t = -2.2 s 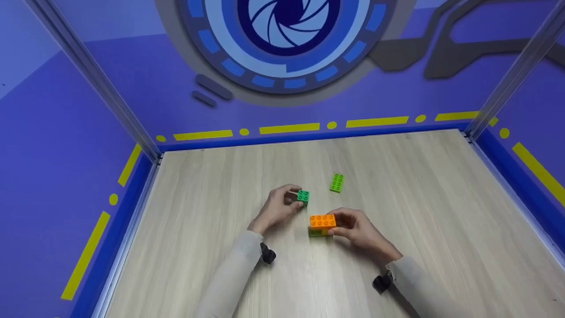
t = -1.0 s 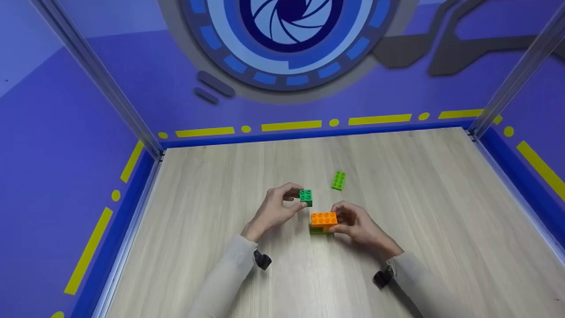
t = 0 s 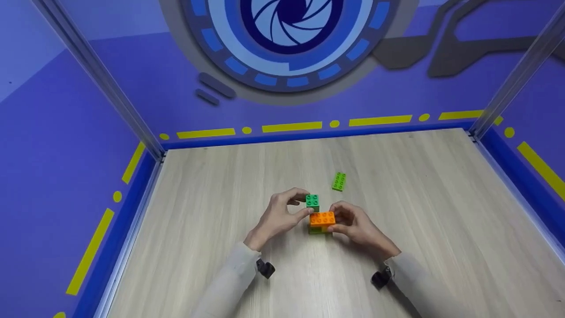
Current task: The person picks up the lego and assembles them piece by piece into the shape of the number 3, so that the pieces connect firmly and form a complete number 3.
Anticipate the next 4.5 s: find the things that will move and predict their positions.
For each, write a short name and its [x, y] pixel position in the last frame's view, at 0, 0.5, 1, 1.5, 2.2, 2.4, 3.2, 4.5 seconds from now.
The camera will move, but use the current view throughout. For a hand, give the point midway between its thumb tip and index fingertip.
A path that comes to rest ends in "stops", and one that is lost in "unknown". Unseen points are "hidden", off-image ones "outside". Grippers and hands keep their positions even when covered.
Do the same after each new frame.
small dark green square lego brick: [313, 202] [315, 203] [322, 206] [327, 207] [328, 208] stops
left hand: [315, 206] [318, 207] [325, 209] [329, 211] [330, 213] [331, 214] [332, 217] [329, 220]

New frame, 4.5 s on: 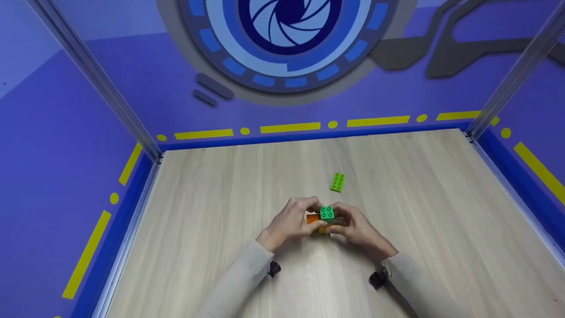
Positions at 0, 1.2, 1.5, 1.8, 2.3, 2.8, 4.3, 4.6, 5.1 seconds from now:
right hand: [327, 226] [326, 226] [330, 224] [335, 221] [342, 205] [342, 192] [341, 187] [343, 188] [337, 184]

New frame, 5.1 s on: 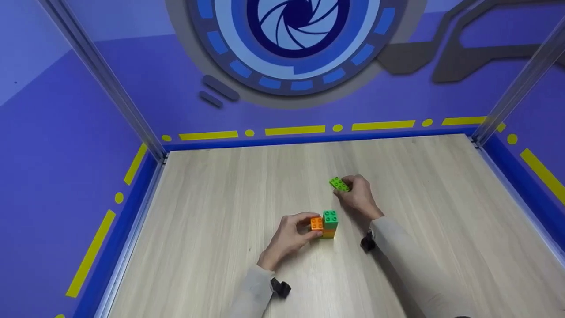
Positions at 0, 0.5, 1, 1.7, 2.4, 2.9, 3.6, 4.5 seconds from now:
flat lime green lego plate: [340, 185] [339, 184] [339, 183] [334, 186] [332, 187] [331, 191] [325, 200] [323, 211]
right hand: [341, 188] [341, 188] [341, 186] [336, 190] [332, 191] [331, 195] [326, 205] [324, 215]

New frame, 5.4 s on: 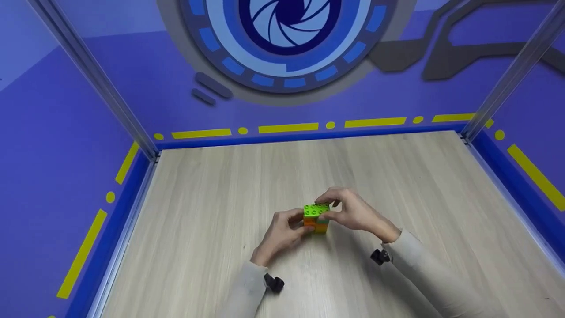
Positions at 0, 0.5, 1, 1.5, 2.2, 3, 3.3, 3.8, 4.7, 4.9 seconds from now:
small dark green square lego brick: [323, 221] [323, 220] [323, 221] [323, 221] [322, 220] [324, 219] [323, 219] [324, 219] [322, 209] [324, 205]
flat lime green lego plate: [316, 210] [316, 211] [317, 211] [316, 211] [316, 211] [317, 210] [316, 210] [317, 211] [315, 197] [317, 194]

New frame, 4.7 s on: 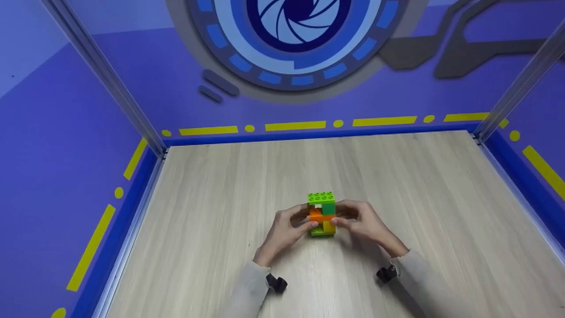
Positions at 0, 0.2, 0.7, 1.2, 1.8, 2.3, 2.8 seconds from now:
small dark green square lego brick: [328, 208] [330, 205] [329, 199] [328, 192] [326, 186] stops
flat lime green lego plate: [321, 197] [324, 193] [323, 188] [322, 183] [319, 178] stops
orange, yellow and lime lego stack: [323, 223] [324, 220] [326, 217] [325, 212] [324, 205] stops
left hand: [320, 217] [318, 217] [319, 213] [318, 207] [318, 200] stops
right hand: [332, 218] [334, 216] [335, 212] [336, 204] [334, 198] stops

